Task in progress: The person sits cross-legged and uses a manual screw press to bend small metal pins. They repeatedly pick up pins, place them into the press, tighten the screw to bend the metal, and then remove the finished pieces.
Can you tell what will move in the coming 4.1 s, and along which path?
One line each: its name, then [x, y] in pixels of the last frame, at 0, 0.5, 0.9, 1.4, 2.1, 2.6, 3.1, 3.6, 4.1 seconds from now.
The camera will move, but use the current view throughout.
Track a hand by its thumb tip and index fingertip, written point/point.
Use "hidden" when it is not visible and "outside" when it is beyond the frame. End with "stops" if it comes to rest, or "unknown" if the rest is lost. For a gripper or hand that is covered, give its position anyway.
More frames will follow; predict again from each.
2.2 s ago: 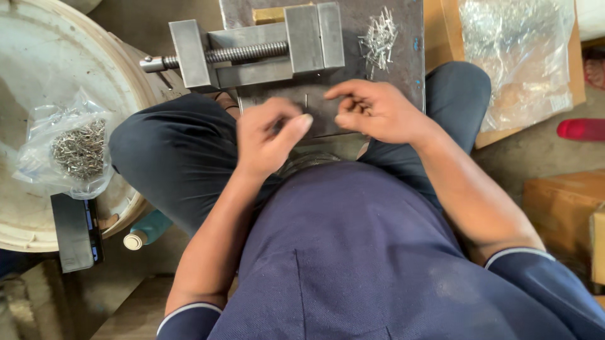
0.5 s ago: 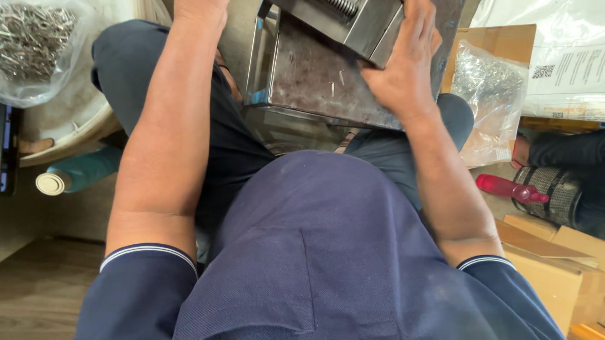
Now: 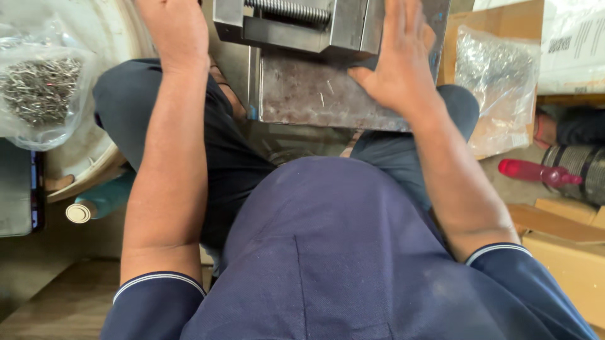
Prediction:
steel screw vise: [295, 13] [307, 22] [307, 22] [307, 22] [307, 22] [307, 22] [300, 14] [331, 2] [305, 16]
small metal pin: [321, 99] [321, 99] [302, 97] hidden hidden hidden hidden hidden hidden
small metal pin: [330, 87] [330, 87] [297, 95] hidden hidden hidden hidden hidden hidden
right hand: [351, 73]/outside [331, 102]/[342, 83] [302, 98]/[303, 92] [313, 92]/[308, 87] [353, 109]/[359, 104] [351, 109]/[353, 103] [352, 115]/[356, 107] [397, 102]/[399, 95] [385, 89]/[389, 84]

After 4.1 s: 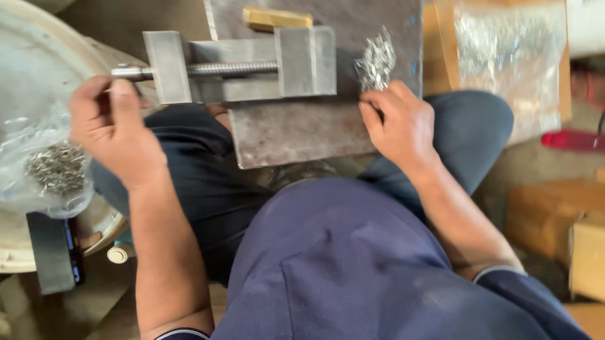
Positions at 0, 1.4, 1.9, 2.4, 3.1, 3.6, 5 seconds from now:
steel screw vise: [241, 69] [228, 76] [225, 80] [222, 78] [226, 68] [218, 80] [249, 72]
small metal pin: [360, 98] [318, 40] [314, 42] hidden hidden hidden hidden
small metal pin: hidden hidden hidden hidden [347, 89] [320, 40] hidden
left hand: [116, 84]/[111, 82] [115, 41]/[134, 48] [118, 39]/[134, 51] [93, 39]/[146, 64] [48, 35]/[145, 63] [81, 37]/[118, 74] [116, 32]/[137, 45]
right hand: [363, 104]/[365, 99] [325, 43]/[331, 40] [318, 41]/[324, 39] [344, 50]/[346, 51] [357, 91]/[369, 77] [329, 39]/[339, 17] [376, 110]/[379, 102]

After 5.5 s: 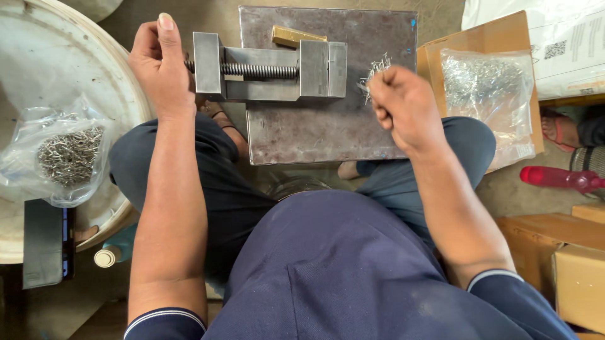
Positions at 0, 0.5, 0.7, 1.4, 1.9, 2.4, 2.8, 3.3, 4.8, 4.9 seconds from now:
steel screw vise: [268, 71] [258, 69] [260, 70] [285, 70] stops
small metal pin: [366, 85] [332, 53] [333, 54] hidden hidden hidden hidden hidden hidden hidden
small metal pin: hidden hidden hidden hidden hidden [363, 116] [358, 115] [353, 121] [347, 113] [347, 115]
left hand: [163, 20]/[177, 40] [171, 21]/[178, 37] [176, 24]/[178, 39] [138, 48]/[115, 32] [339, 137]/[333, 121] [358, 122]/[358, 99] [356, 120]/[355, 118] [352, 126]/[348, 126] [343, 116]/[342, 126] [343, 119]/[341, 128]
right hand: [371, 84]/[372, 91] [340, 45]/[347, 56] [340, 44]/[346, 55] [400, 99]/[402, 94] [388, 103]/[392, 102] [376, 114]/[374, 118] [370, 112]/[367, 119] [359, 123]/[361, 117] [356, 108]/[357, 98] [353, 121]/[354, 111]

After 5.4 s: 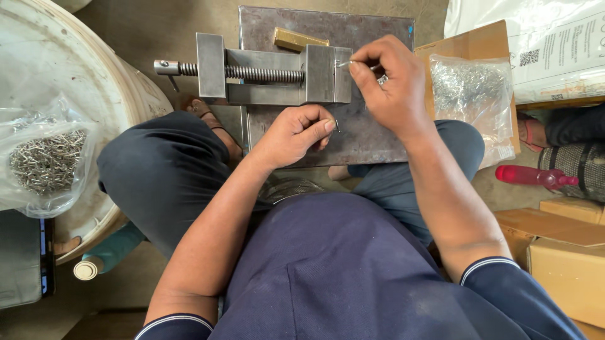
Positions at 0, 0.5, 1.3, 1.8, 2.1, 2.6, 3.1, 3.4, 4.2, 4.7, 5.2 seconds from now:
small metal pin: hidden [339, 130] [342, 127] [349, 132] [345, 129] [351, 89] [338, 66] [335, 67] hidden hidden hidden
left hand: [332, 124]/[330, 134] [332, 123]/[331, 134] [328, 118]/[334, 117] [338, 133]/[343, 121] [340, 135]/[343, 128] [336, 129]/[341, 125] [338, 134]/[343, 118] [341, 140]/[344, 127] [335, 127]/[338, 113] [334, 144]/[343, 101] [319, 133]/[320, 119]
right hand: [355, 66]/[360, 62] [347, 65]/[346, 56] [349, 127]/[349, 120] [361, 128]/[358, 130] [358, 122]/[354, 126] [358, 91]/[363, 87] [346, 66]/[350, 63] [343, 67]/[346, 62] [338, 134]/[341, 122] [345, 132]/[346, 125] [354, 131]/[358, 126]

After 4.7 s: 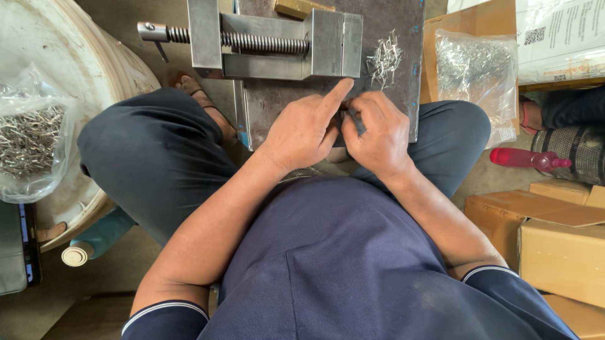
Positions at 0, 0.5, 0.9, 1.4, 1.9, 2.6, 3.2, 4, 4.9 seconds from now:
small metal pin: [346, 105] [353, 107] [367, 99] [358, 68] [343, 36] hidden hidden hidden hidden
small metal pin: hidden hidden hidden hidden hidden hidden hidden [392, 90] [358, 118]
left hand: [337, 126]/[348, 77] [321, 114]/[322, 98] [140, 12]/[148, 16] [139, 12]/[160, 20] [124, 6]/outside [117, 21]/[58, 3] [341, 138]/[335, 129] [335, 129]/[333, 118] [356, 122]/[353, 114]
right hand: [348, 113]/[350, 105] [359, 113]/[364, 107] [372, 105]/[379, 99] [368, 69]/[373, 67] [361, 44]/[356, 39] [401, 50]/[400, 35] [343, 113]/[368, 58] [394, 100]/[401, 93] [372, 114]/[367, 121]

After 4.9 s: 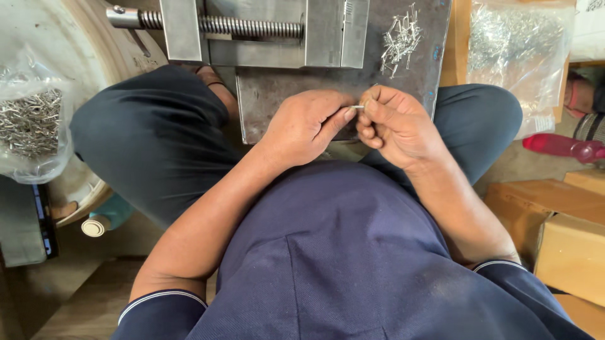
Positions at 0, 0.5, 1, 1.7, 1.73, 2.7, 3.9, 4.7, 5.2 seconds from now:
small metal pin: [357, 107] [374, 69] [353, 22] hidden hidden hidden hidden hidden hidden
small metal pin: [378, 93] [378, 93] [378, 93] [380, 85] [381, 86] [352, 108] hidden hidden hidden
small metal pin: hidden hidden hidden hidden hidden hidden hidden [389, 82] [351, 104]
left hand: [353, 113]/[352, 103] [348, 118]/[349, 103] [349, 120]/[347, 104] [347, 113]/[344, 98] [347, 114]/[344, 99] [350, 118]/[344, 113] [350, 117]/[347, 98] [356, 116]/[350, 96] [349, 115]/[344, 110]
right hand: [374, 102]/[369, 109] [375, 69]/[382, 66] [363, 24]/[368, 13] [380, 92]/[385, 82] [380, 93]/[384, 83] [363, 106]/[365, 101] [418, 41]/[421, 29] [389, 84]/[392, 79] [358, 99]/[360, 94]

